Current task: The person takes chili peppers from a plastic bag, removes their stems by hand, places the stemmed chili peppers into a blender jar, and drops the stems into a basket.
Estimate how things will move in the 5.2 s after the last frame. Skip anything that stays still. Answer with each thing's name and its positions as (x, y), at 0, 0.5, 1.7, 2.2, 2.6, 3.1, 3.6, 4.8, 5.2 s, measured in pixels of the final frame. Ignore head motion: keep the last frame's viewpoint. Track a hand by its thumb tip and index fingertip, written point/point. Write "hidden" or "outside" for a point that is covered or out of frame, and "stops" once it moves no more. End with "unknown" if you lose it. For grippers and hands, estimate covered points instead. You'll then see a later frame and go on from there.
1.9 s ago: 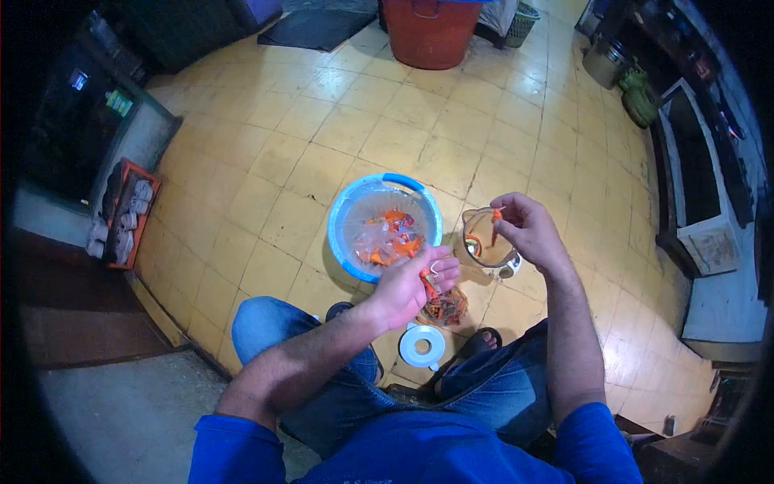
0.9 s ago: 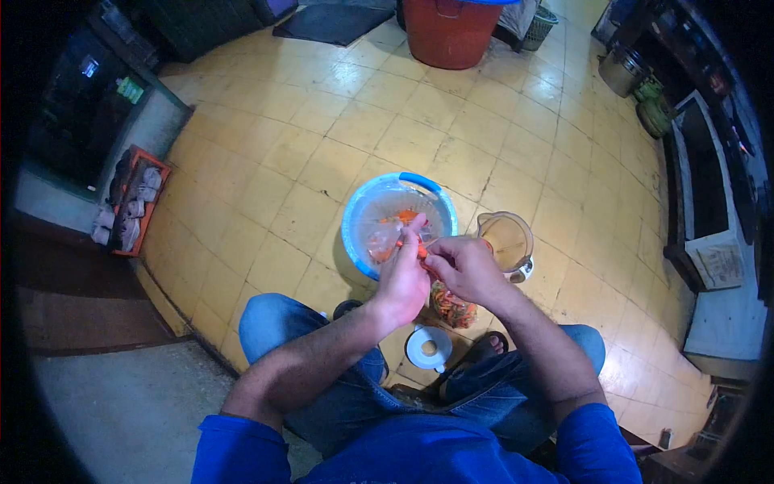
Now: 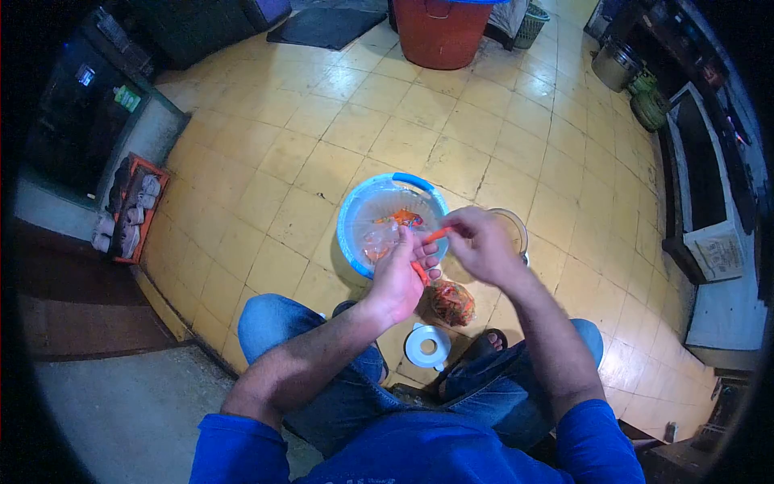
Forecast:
red chili pepper: (420, 271) (434, 262) hidden hidden hidden hidden hidden hidden hidden
small orange chili pepper: hidden hidden hidden (470, 260) (436, 251) (421, 196) hidden hidden hidden
left hand: (400, 227)/(429, 233) (389, 226)/(418, 213) (325, 178)/(366, 169) (465, 272)/(462, 254) (429, 250)/(424, 242) (410, 204)/(407, 190) (456, 209)/(452, 181) (410, 211)/(406, 195) (435, 214)/(432, 206)
right hand: (452, 239)/(446, 222) (436, 273)/(442, 265) (414, 321)/(415, 318) (481, 245)/(483, 254) (453, 234)/(454, 243) (434, 198)/(429, 192) (494, 250)/(491, 243) (445, 310)/(442, 296) (463, 297)/(468, 287)

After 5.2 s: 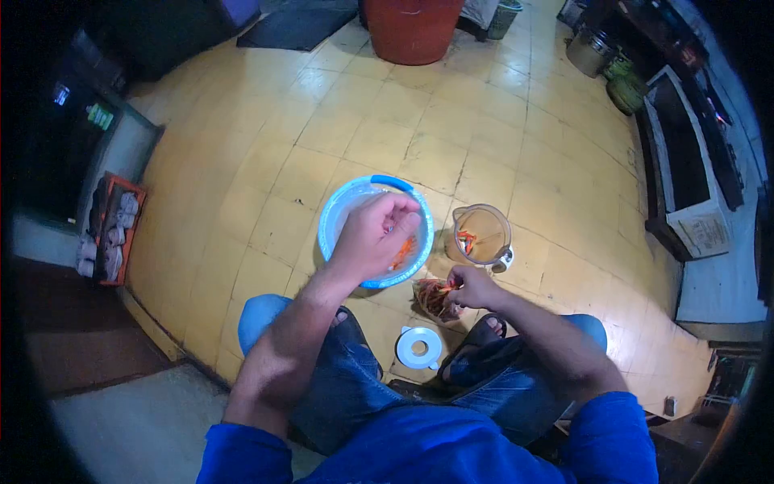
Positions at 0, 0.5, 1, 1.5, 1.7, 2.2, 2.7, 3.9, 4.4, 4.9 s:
handful of orange chili peppers: (447, 288) (457, 271) (439, 309) (384, 235) (384, 240) (388, 235) (371, 238) (394, 242) (432, 269) (426, 260)
left hand: (417, 219)/(414, 211) (436, 250)/(470, 256) (427, 271)/(448, 279) (377, 210)/(399, 219) (370, 214)/(392, 216) (380, 216)/(396, 195) (373, 197)/(384, 190) (403, 233)/(401, 232) (422, 229)/(444, 240) (410, 233)/(430, 242)
right hand: (450, 296)/(454, 285) (466, 284)/(460, 256) (471, 314)/(463, 273) (446, 320)/(436, 313) (412, 269)/(415, 261) (415, 239)/(416, 240) (431, 279)/(433, 277) (426, 239)/(418, 221) (458, 274)/(458, 258) (442, 252)/(443, 245)

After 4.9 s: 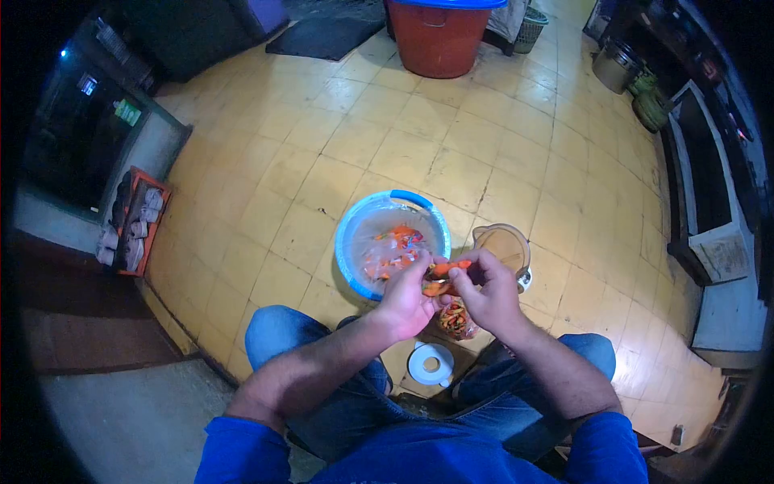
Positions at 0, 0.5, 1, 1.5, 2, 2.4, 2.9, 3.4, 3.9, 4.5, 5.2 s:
handful of orange chili peppers: (438, 280) (443, 289) (434, 281) (416, 265) (411, 252) (383, 247) (390, 247) (416, 261) (433, 289) (394, 262) (440, 275)
plump orange chili pepper: (455, 266) (461, 255) (445, 261) (431, 251) hidden hidden hidden hidden hidden hidden hidden
left hand: (423, 252)/(443, 261) (450, 262)/(454, 262) (442, 258)/(446, 258) (415, 237)/(426, 245) (389, 218)/(418, 219) (346, 209)/(381, 204) (358, 207)/(390, 208) (406, 230)/(422, 226) (439, 269)/(442, 257) (385, 229)/(385, 226) (408, 233)/(438, 236)
right hand: (453, 274)/(455, 266) (470, 260)/(472, 258) (462, 271)/(464, 270) (448, 255)/(442, 231) (487, 253)/(485, 247) (498, 328)/(495, 325) (483, 300)/(486, 291) (495, 308)/(494, 305) (451, 278)/(454, 276) (424, 241)/(418, 238) (461, 278)/(456, 261)

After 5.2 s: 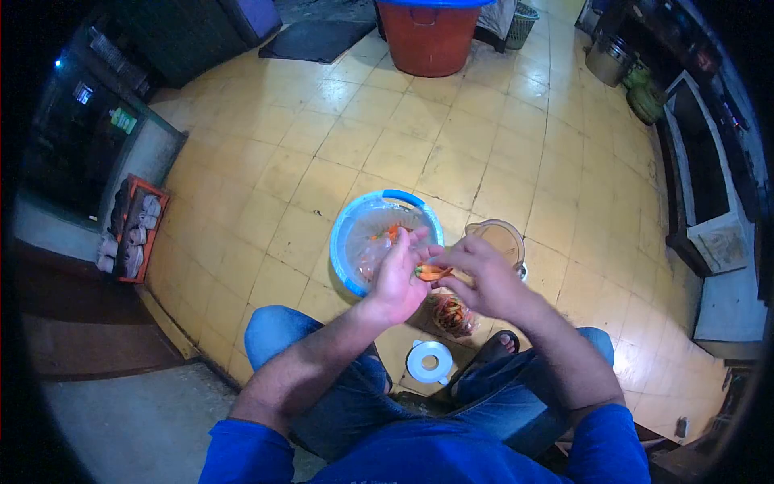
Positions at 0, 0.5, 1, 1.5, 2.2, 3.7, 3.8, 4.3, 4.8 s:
blue plastic basket with liner: (387, 244) (387, 244) (387, 244) (387, 244) (387, 244) (387, 244) (387, 247) (422, 244) (419, 242)
handful of orange chili peppers: (432, 272) (434, 261) (429, 264) (425, 266) (417, 260) (496, 239) hidden hidden hidden
left hand: (398, 231)/(429, 233) (398, 234)/(434, 236) (436, 272)/(435, 239) (430, 267)/(430, 228) (435, 269)/(413, 214) (427, 283)/(424, 255) (414, 300)/(418, 275) (430, 301)/(438, 277) (396, 237)/(390, 208)
right hand: (452, 274)/(446, 257) (438, 264)/(436, 253) (439, 267)/(440, 258) (441, 261)/(444, 253) (452, 246)/(451, 238) (503, 254)/(503, 243) (491, 282)/(489, 275) (444, 318)/(445, 306) (454, 311)/(456, 296)

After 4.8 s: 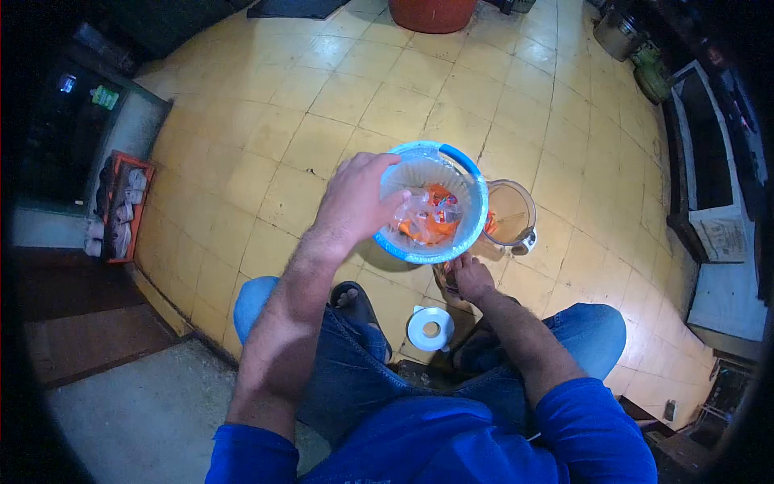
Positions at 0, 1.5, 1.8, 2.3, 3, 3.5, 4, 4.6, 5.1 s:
handful of red and yellow chili peppers: hidden (502, 238) (492, 224) (465, 214) (454, 226) (453, 221) (457, 233) (456, 219) (459, 233)
left hand: (404, 196)/(396, 162) (483, 242)/(489, 217) (480, 238)/(487, 211) (457, 216)/(466, 208) (458, 218)/(453, 205) (470, 226)/(450, 196) (469, 236)/(460, 200) (461, 226)/(447, 194) (466, 219)/(444, 189)
right hand: (458, 276)/(460, 260) (506, 255)/(503, 235) (495, 238)/(504, 215) (476, 241)/(481, 220) (475, 228)/(473, 218) (475, 231)/(477, 221) (481, 226)/(486, 221) (479, 211)/(478, 208) (509, 200)/(508, 192)

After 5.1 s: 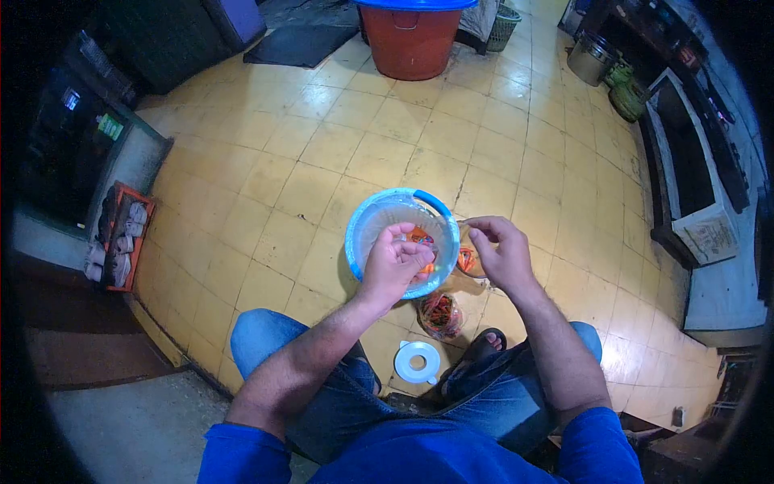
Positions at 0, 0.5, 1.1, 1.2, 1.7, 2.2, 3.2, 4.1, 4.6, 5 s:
handful of red and yellow chili peppers: (427, 267) (424, 259) (416, 247) (431, 255) hidden hidden hidden hidden hidden hidden
orange-red chili pepper: hidden hidden hidden hidden hidden hidden hidden hidden (438, 309) (438, 274)
left hand: (431, 255)/(413, 230) (436, 264)/(432, 259) (422, 249)/(418, 238) (436, 257)/(430, 240) (348, 198)/(354, 181) (312, 190)/(320, 180) (332, 192)/(342, 185) (328, 188)/(338, 182) (345, 197)/(356, 194) (441, 285)/(445, 268)
right hand: (469, 235)/(469, 228) (454, 265)/(454, 257) (446, 255)/(444, 236) (446, 262)/(444, 245) (442, 313)/(447, 312) (405, 277)/(409, 264) (481, 276)/(485, 261) (438, 325)/(441, 319) (451, 315)/(451, 311) (459, 278)/(463, 279)

